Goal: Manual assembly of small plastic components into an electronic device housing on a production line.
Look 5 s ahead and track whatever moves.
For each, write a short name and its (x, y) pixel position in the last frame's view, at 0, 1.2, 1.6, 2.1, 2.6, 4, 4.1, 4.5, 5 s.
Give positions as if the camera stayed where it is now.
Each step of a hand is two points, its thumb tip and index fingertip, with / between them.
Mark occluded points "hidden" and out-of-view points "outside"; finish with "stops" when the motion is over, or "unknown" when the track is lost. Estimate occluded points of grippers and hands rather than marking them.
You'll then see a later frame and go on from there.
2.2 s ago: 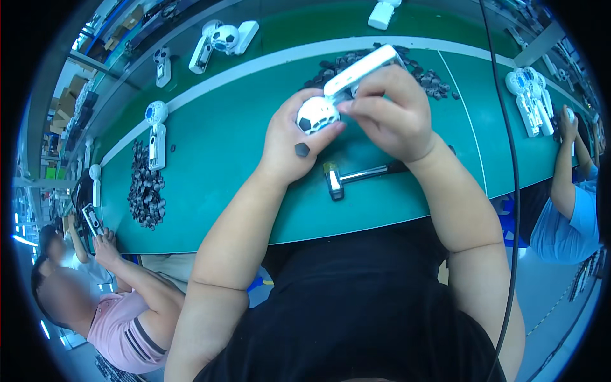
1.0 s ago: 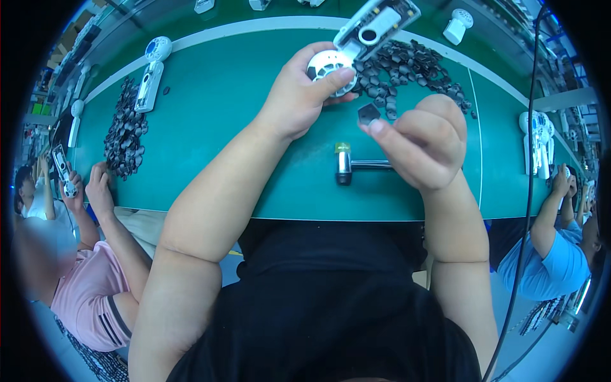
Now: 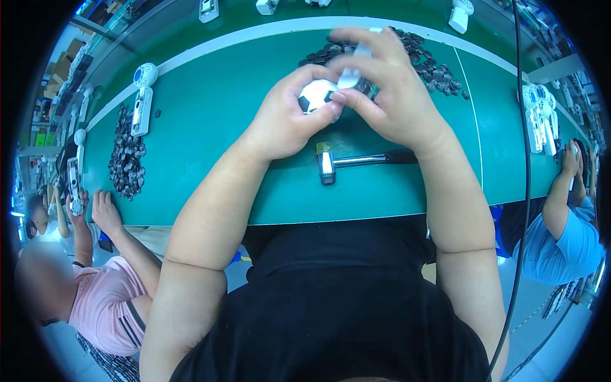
white handheld fan with soccer-ball head: (336, 88) (255, 57) (262, 64) (274, 47) outside outside stops
white handheld fan with soccer-ball head: (267, 6) (267, 6) (267, 6) (267, 6) (267, 6) (316, 83) (320, 88) (343, 89) (385, 101)
black pentagonal plastic piece: hidden hidden hidden hidden hidden (375, 76) (370, 84) (381, 79) (408, 76)
left hand: (345, 114)/(336, 83) (244, 50)/(262, 35) (273, 72)/(284, 44) (290, 58)/(280, 45) (244, 2)/outside (307, 57)/(333, 67) (309, 61)/(334, 71) (346, 73)/(348, 63) (390, 65)/(386, 67)
right hand: (337, 92)/(343, 63) (363, 85)/(377, 75) (363, 100)/(370, 93) (341, 95)/(349, 93) (325, 98)/(329, 91) (379, 86)/(389, 83) (378, 92)/(386, 93) (379, 87)/(392, 78) (413, 76)/(413, 76)

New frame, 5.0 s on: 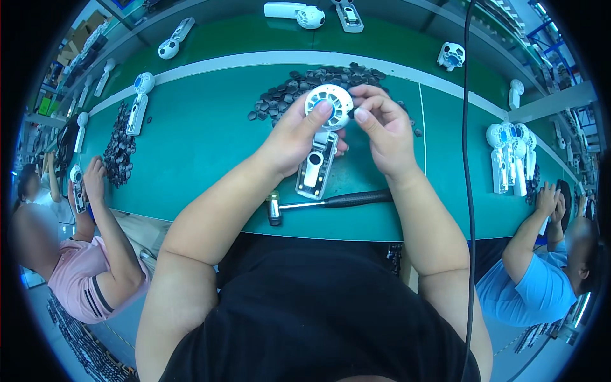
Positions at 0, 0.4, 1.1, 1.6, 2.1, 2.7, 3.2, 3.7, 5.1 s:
white handheld fan with soccer-ball head: (322, 136) (334, 141) (310, 157) (273, 130) (270, 134) (257, 134) (259, 139) (257, 145) (247, 151)
black pentagonal plastic piece: hidden hidden hidden hidden (360, 124) (332, 116) (324, 120) (311, 134) hidden
left hand: (331, 105)/(339, 103) (341, 112)/(343, 91) (356, 124)/(341, 77) (326, 105)/(305, 69) (320, 117)/(304, 85) (304, 124)/(291, 87) (307, 130)/(292, 91) (305, 141)/(300, 99) (292, 126)/(295, 108)
right hand: (356, 113)/(358, 113) (359, 112)/(344, 86) (364, 106)/(358, 72) (368, 111)/(372, 104) (354, 124)/(360, 122) (332, 119)/(336, 115) (324, 124)/(325, 122) (315, 136)/(312, 133) (332, 115)/(333, 108)

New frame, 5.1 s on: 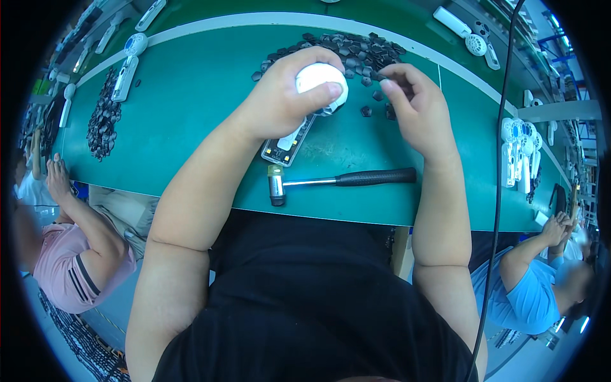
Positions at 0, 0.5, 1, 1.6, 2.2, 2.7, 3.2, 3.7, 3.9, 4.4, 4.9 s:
white handheld fan with soccer-ball head: (305, 113) (345, 156) outside (338, 48) (344, 55) (346, 57) (333, 42) (327, 39) (334, 40) (346, 50) (356, 58)
black pentagonal plastic piece: hidden hidden (396, 65) (364, 90) (359, 104) (358, 114) (354, 82) (354, 75) (359, 81) hidden hidden
left hand: (344, 93)/(341, 74) (350, 168)/(370, 132) outside (355, 63)/(348, 41) (361, 82)/(349, 43) (363, 79)/(351, 37) (345, 55)/(337, 29) (343, 63)/(335, 37) (349, 68)/(346, 49) (361, 86)/(354, 54) (366, 96)/(362, 63)
right hand: (380, 89)/(380, 82) (365, 103)/(372, 99) (387, 70)/(385, 70) (366, 87)/(370, 94) (355, 101)/(352, 63) (356, 114)/(352, 62) (373, 81)/(375, 62) (382, 108)/(391, 103) (378, 109)/(388, 105) (378, 95)/(390, 93) (375, 93)/(386, 90)

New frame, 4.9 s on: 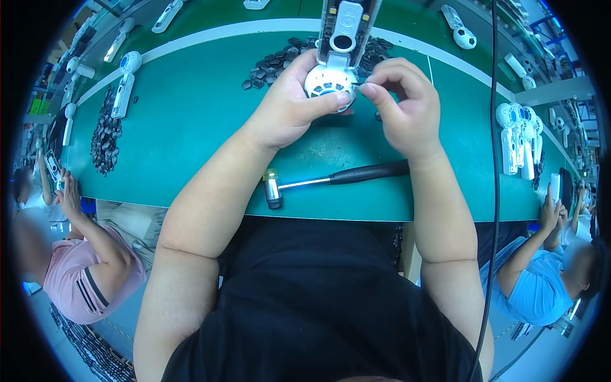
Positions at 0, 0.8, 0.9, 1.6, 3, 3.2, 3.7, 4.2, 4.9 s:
white handheld fan with soccer-ball head: (339, 57) (351, 74) (351, 75) (358, 91) (350, 61) (357, 71) (362, 71) (362, 68) (347, 62)
black pentagonal plastic piece: (361, 83) (351, 99) (351, 99) hidden (358, 95) (356, 101) (354, 100) (351, 91) hidden
left hand: (352, 93)/(346, 61) (356, 103)/(353, 74) (356, 106)/(353, 75) (362, 123)/(358, 91) (356, 113)/(347, 63) (360, 120)/(353, 73) (362, 119)/(351, 72) (364, 106)/(348, 66) (344, 82)/(343, 64)
right hand: (361, 90)/(372, 86) (346, 102)/(343, 76) (346, 105)/(340, 78) (347, 112)/(342, 84) (358, 95)/(360, 95) (355, 100)/(359, 101) (357, 103)/(362, 103) (357, 92)/(359, 94) (351, 86)/(351, 70)

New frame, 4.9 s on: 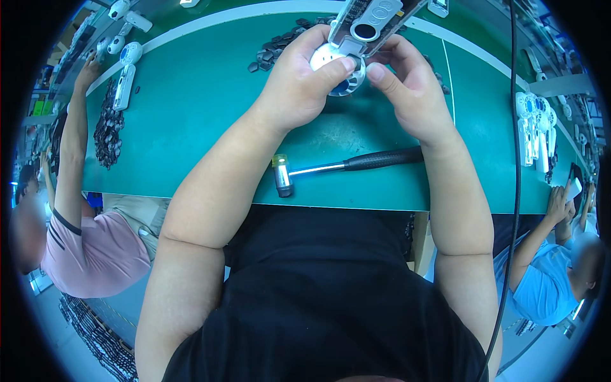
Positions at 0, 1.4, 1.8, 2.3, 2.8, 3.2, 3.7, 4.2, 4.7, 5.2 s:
white handheld fan with soccer-ball head: (355, 42) (372, 61) (372, 62) (372, 63) (371, 65) (370, 65) (369, 55) (359, 50) (346, 39) (344, 42)
left hand: (353, 62)/(351, 44) (358, 75)/(365, 57) (354, 75)/(366, 54) (353, 78)/(364, 54) (354, 79)/(365, 53) (354, 76)/(362, 59) (354, 68)/(354, 51) (348, 62)/(353, 51) (355, 80)/(342, 47) (355, 81)/(342, 42)
right hand: (360, 66)/(359, 50) (360, 77)/(348, 61) (356, 81)/(348, 67) (354, 81)/(345, 68) (353, 83)/(345, 69) (351, 83)/(345, 71) (353, 71)/(361, 63) (357, 69)/(361, 70) (366, 80)/(379, 71) (372, 76)/(380, 66)

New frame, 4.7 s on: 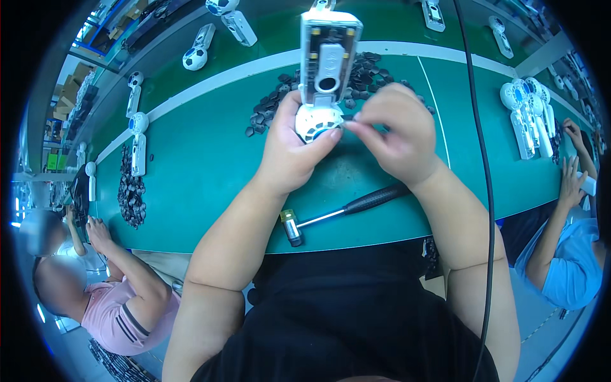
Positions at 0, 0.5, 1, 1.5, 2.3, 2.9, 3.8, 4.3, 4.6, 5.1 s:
white handheld fan with soccer-ball head: (325, 92) (322, 97) (339, 108) (344, 124) (291, 87) (309, 83) (344, 96) (351, 104) (359, 114) (363, 119)
black pentagonal plastic piece: (348, 118) (347, 119) (341, 128) (345, 148) hidden hidden hidden hidden hidden hidden
black pentagonal plastic piece: hidden hidden hidden hidden hidden (352, 103) (359, 116) (348, 131) (354, 134) (351, 140)
left hand: (340, 130)/(324, 99) (339, 134)/(322, 96) (344, 141)/(331, 105) (347, 161)/(343, 114) (302, 99)/(307, 86) (319, 107)/(315, 87) (346, 132)/(326, 100) (351, 142)/(333, 108) (358, 148)/(341, 112) (355, 150)/(346, 113)
right hand: (349, 130)/(357, 119) (352, 126)/(356, 115) (341, 127)/(345, 112) (336, 155)/(328, 127) (359, 120)/(363, 104) (356, 108)/(356, 100) (360, 123)/(366, 125) (350, 138)/(357, 135) (354, 142)/(361, 140) (360, 155)/(361, 151)

